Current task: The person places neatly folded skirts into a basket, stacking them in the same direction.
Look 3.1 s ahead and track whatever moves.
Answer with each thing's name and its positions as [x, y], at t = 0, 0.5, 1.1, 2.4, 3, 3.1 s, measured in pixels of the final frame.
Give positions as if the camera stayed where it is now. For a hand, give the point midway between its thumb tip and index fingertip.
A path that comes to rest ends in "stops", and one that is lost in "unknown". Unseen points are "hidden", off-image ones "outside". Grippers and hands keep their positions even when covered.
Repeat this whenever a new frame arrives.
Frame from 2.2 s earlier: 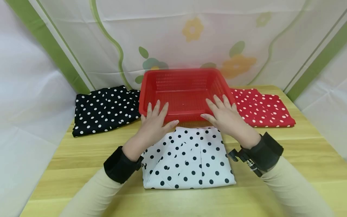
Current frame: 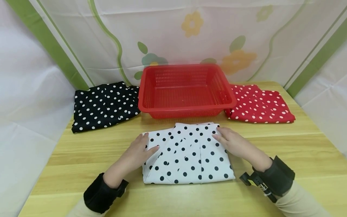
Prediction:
white skirt with black polka dots: [187, 155] [187, 154] [188, 155] [192, 145] [193, 129] [192, 129]
left hand: [151, 141] [143, 143] [152, 144] [145, 132] [146, 120] [147, 119]
right hand: [216, 133] [218, 134] [219, 135] [234, 121] [232, 106] [231, 106]

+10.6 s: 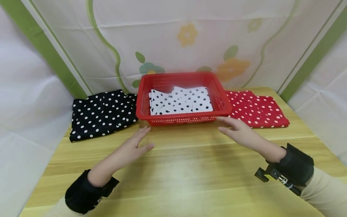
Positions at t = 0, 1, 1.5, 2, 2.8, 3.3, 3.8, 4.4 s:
right hand: [217, 125] [212, 137] [212, 139] [212, 142] unknown

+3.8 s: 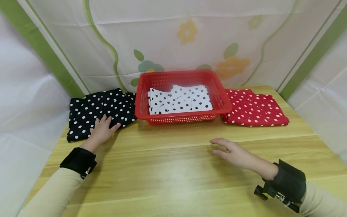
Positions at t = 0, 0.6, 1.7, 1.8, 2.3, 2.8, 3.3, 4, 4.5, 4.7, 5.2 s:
black skirt with white polka dots: [102, 114] [102, 114] [102, 124] [102, 125] [101, 132] [101, 133] [101, 134] [101, 143] [102, 150] [103, 154] [104, 155]

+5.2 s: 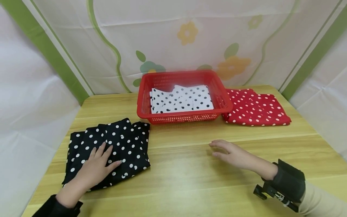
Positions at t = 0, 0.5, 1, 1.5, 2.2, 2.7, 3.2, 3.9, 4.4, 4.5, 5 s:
black skirt with white polka dots: [107, 154] [107, 154] [114, 163] [129, 165] [143, 166] [156, 164] [169, 162] [184, 160] [186, 158] stops
left hand: [115, 156] [116, 154] [122, 164] [136, 167] [149, 170] [160, 170] [173, 168] [188, 164] unknown

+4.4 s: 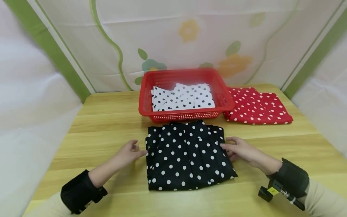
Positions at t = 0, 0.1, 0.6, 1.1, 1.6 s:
black skirt with white polka dots: [188, 156] [188, 156] [189, 155] [193, 158] [197, 148]
right hand: [224, 144] [223, 144] [223, 146] [233, 144] [241, 131]

